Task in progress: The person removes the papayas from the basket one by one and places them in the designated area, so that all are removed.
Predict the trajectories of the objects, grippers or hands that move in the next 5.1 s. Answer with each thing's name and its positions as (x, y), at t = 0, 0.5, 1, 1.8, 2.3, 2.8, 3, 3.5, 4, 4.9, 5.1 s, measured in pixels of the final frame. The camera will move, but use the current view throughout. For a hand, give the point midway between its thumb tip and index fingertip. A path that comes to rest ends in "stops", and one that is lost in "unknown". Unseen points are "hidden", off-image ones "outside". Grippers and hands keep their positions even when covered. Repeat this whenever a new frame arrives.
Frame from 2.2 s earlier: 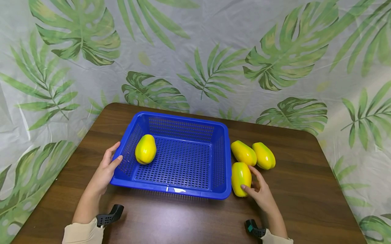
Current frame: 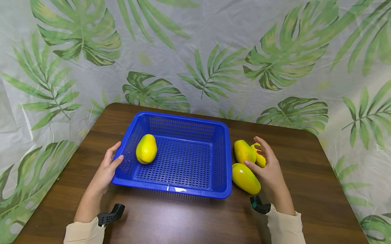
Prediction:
yellow papaya: (146, 149) (146, 149) (146, 149) (146, 149) (146, 149) (146, 149) (146, 149) (148, 148) (148, 147) (157, 141) (162, 134)
right hand: (252, 149) (239, 136) (214, 130) (172, 133) (159, 137) (154, 141) (153, 141) (151, 145) (150, 145) (159, 139) (164, 133)

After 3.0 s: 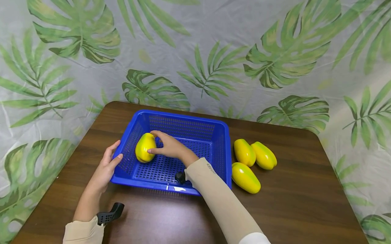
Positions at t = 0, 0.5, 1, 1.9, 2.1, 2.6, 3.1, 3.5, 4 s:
yellow papaya: (145, 148) (147, 147) (148, 146) (157, 140) (161, 133) (180, 119) (204, 119) (226, 123) (250, 134)
right hand: (152, 141) (151, 144) (149, 144) (158, 138) (164, 132) (185, 120) (209, 122) (231, 127) (257, 139)

